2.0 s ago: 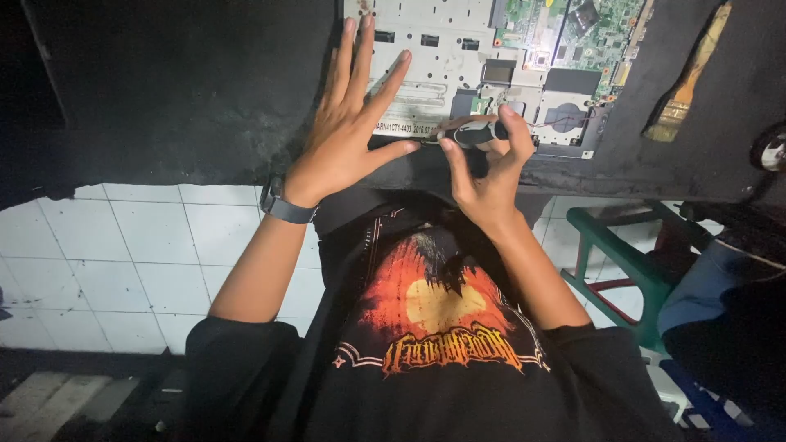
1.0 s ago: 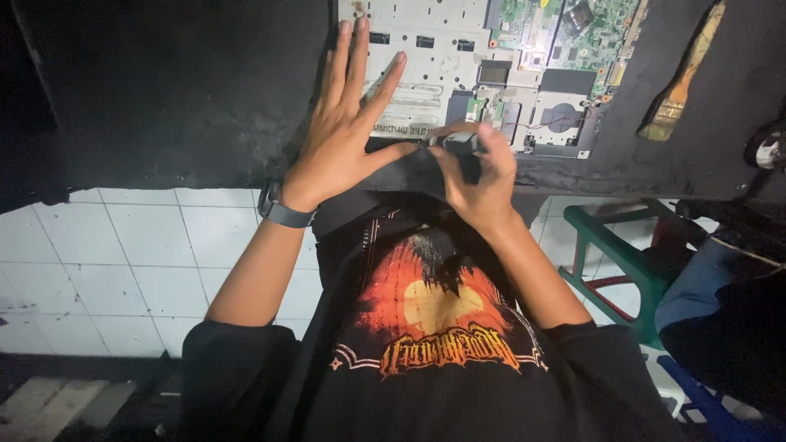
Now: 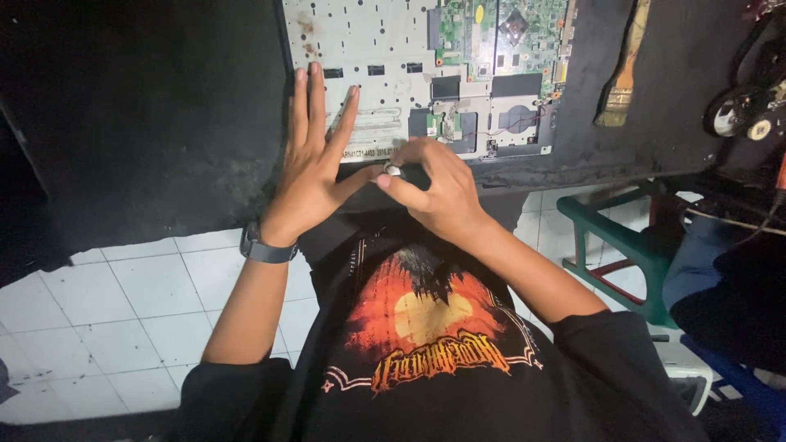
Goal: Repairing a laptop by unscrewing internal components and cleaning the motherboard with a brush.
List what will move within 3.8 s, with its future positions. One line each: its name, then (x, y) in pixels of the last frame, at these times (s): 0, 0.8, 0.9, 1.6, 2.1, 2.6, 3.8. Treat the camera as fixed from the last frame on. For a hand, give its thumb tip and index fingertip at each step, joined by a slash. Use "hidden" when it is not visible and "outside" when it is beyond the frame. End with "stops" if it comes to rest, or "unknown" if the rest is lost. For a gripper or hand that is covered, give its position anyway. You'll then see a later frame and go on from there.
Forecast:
black and white screwdriver: (400, 172) (410, 173) (406, 176) (393, 180) (401, 172) (400, 173) (492, 119)
left hand: (385, 172)/(357, 88) (387, 164)/(361, 90) (388, 165)/(359, 89) (383, 165)/(359, 87) (384, 164)/(361, 86) (382, 166)/(362, 89) (351, 136)/(347, 98)
right hand: (383, 179)/(387, 162) (399, 168)/(402, 177) (387, 182)/(393, 188) (393, 179)/(362, 190) (402, 171)/(375, 181) (399, 173)/(384, 176) (445, 131)/(533, 82)

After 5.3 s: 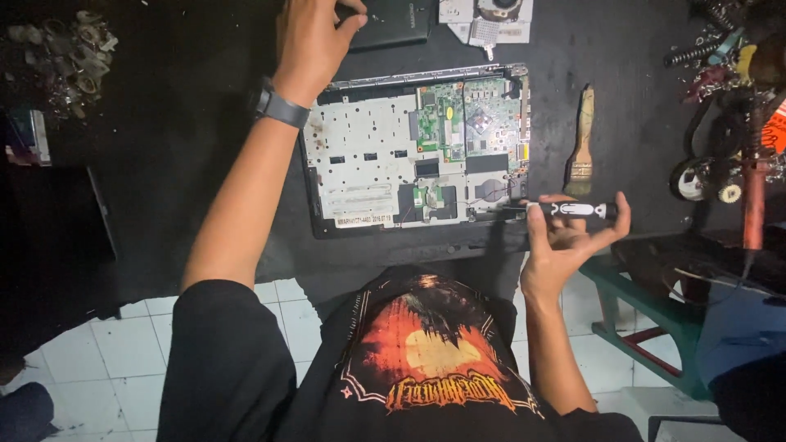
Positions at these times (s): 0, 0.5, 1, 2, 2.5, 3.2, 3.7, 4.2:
black and white screwdriver: (570, 210) (642, 165) (624, 147) (604, 149) stops
L-shaped black plastic speaker piece: (319, 221) (319, 221) (318, 216) (341, 240) (446, 263) hidden hidden hidden
black speaker module with wire: (517, 193) (517, 193) (517, 193) (524, 198) (537, 199) (541, 197) (539, 193) (537, 203)
left hand: (362, 15)/(356, 13) (322, 98)/(312, 103) (317, 175)/(297, 182) (314, 201)/(308, 198) (466, 195)/(482, 187) (516, 208)/(517, 174) (514, 207)/(512, 173) (462, 198)/(460, 193)
right hand: (535, 205)/(617, 199) (602, 166)/(694, 153) (606, 155)/(641, 122) (509, 191)/(536, 192) (518, 185)/(534, 173) (517, 184)/(523, 174) (518, 184)/(522, 170) (507, 192)/(536, 192)

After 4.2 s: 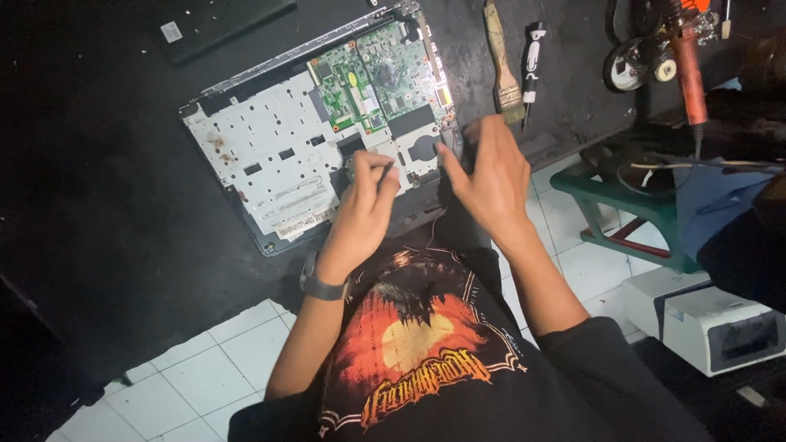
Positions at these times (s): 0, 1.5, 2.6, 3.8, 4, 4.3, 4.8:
wooden-handled paintbrush: (502, 65) (478, 35) (409, 185) (370, 162) (379, 158) (370, 153) (368, 95)
L-shaped black plastic speaker piece: hidden (301, 223) (328, 191) (321, 175) (308, 175) (315, 173) (330, 175)
black speaker module with wire: (465, 153) (402, 120) stops
left hand: (392, 170)/(389, 166) (287, 205)/(294, 204) (305, 184)/(308, 174) (347, 191)/(314, 156) (337, 191)/(303, 173) (343, 184)/(328, 180) (339, 186)/(322, 189)
right hand: (440, 148)/(469, 138) (480, 56)/(511, 54) (374, 191)/(379, 178) (354, 157)/(344, 154) (358, 159)/(363, 152) (345, 152)/(351, 146) (356, 109)/(354, 100)

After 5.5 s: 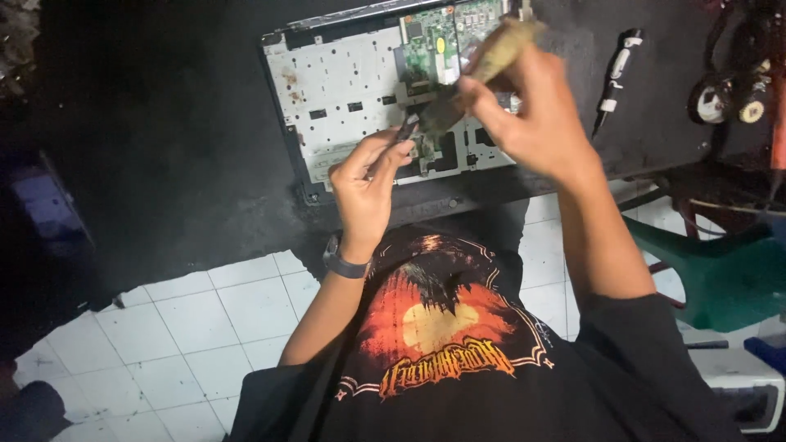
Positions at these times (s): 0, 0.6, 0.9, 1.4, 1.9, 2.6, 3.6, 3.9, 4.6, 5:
wooden-handled paintbrush: (479, 71) (475, 151) (481, 159) (479, 165) (498, 151) (493, 157) (491, 165) (491, 166) (495, 171) (513, 159)
L-shaped black plastic speaker piece: (405, 130) (397, 136) (403, 136) (411, 134) (405, 131) (405, 133) (410, 136) (409, 137) (414, 138) (423, 142)
left hand: (402, 148)/(404, 132) (392, 147)/(389, 151) (396, 142)/(389, 147) (406, 141)/(400, 141) (411, 142)/(399, 158) (405, 139)/(396, 156) (410, 142)/(403, 157) (410, 144)/(404, 160) (413, 146)/(408, 160) (416, 146)/(413, 159)
right hand: (464, 80)/(473, 78) (453, 148)/(459, 146) (457, 154)/(465, 152) (452, 161)/(459, 157) (477, 146)/(492, 139) (471, 155)/(483, 147) (470, 164)/(485, 157) (469, 166)/(483, 156) (471, 168)/(488, 157) (491, 155)/(508, 148)

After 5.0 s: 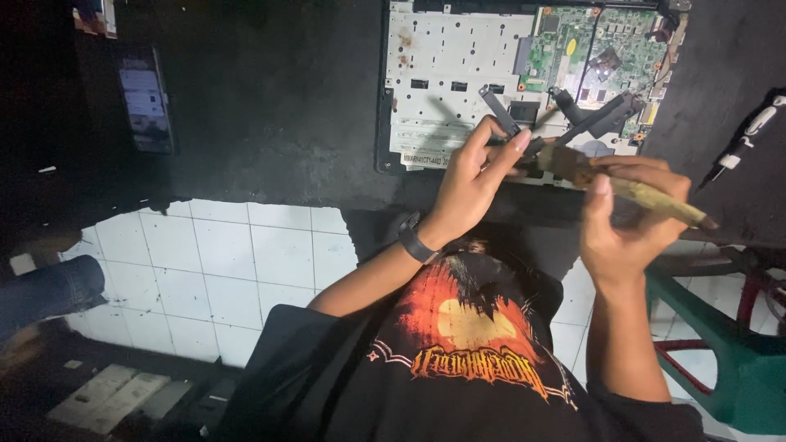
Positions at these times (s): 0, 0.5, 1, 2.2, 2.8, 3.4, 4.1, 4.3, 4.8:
wooden-handled paintbrush: (624, 187) (604, 195) (646, 184) (652, 161) (636, 167) (638, 169) (628, 158) (620, 157) (637, 150)
L-shaped black plastic speaker piece: (531, 142) (533, 143) (537, 148) (538, 154) (542, 152) (539, 150) (552, 152) (556, 163) (572, 157)
left hand: (524, 144)/(512, 156) (524, 143)/(509, 156) (524, 149)/(515, 154) (524, 146)/(512, 163) (529, 148)/(520, 159) (526, 148)/(512, 160) (545, 154)/(545, 146) (544, 163)/(542, 160) (452, 144)/(458, 142)
right hand: (601, 175)/(621, 174) (579, 186)/(599, 182) (625, 171)/(649, 173) (663, 159)/(657, 157) (638, 160)/(636, 159) (638, 164)/(641, 163) (593, 159)/(589, 145) (581, 156)/(579, 156) (614, 140)/(593, 147)

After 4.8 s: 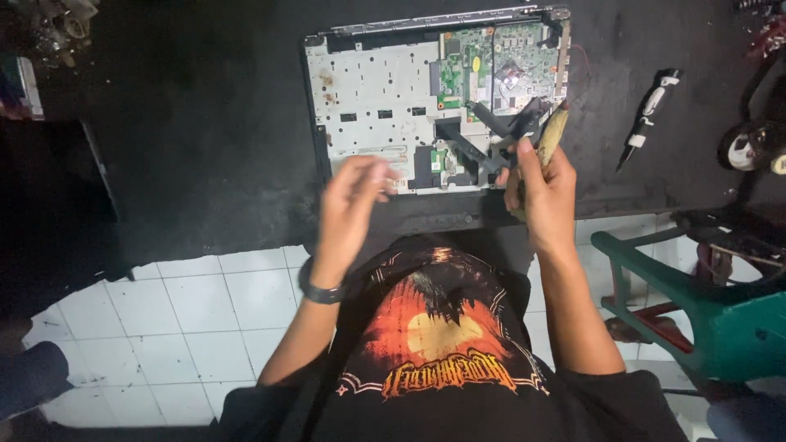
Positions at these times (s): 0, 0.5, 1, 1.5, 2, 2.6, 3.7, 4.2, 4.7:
black smartphone: (80, 172) (80, 172) (71, 167) (60, 152) (36, 109) stops
left hand: (380, 170)/(388, 166) (153, 176)/(139, 168) (103, 177)/(54, 177) (104, 163)/(27, 144) (88, 130)/(10, 111) (84, 127)/(7, 102) (85, 126)/(10, 105) (84, 124)/(17, 108) (81, 124)/(6, 107)
right hand: (524, 142)/(510, 150) (522, 147)/(510, 164) stops

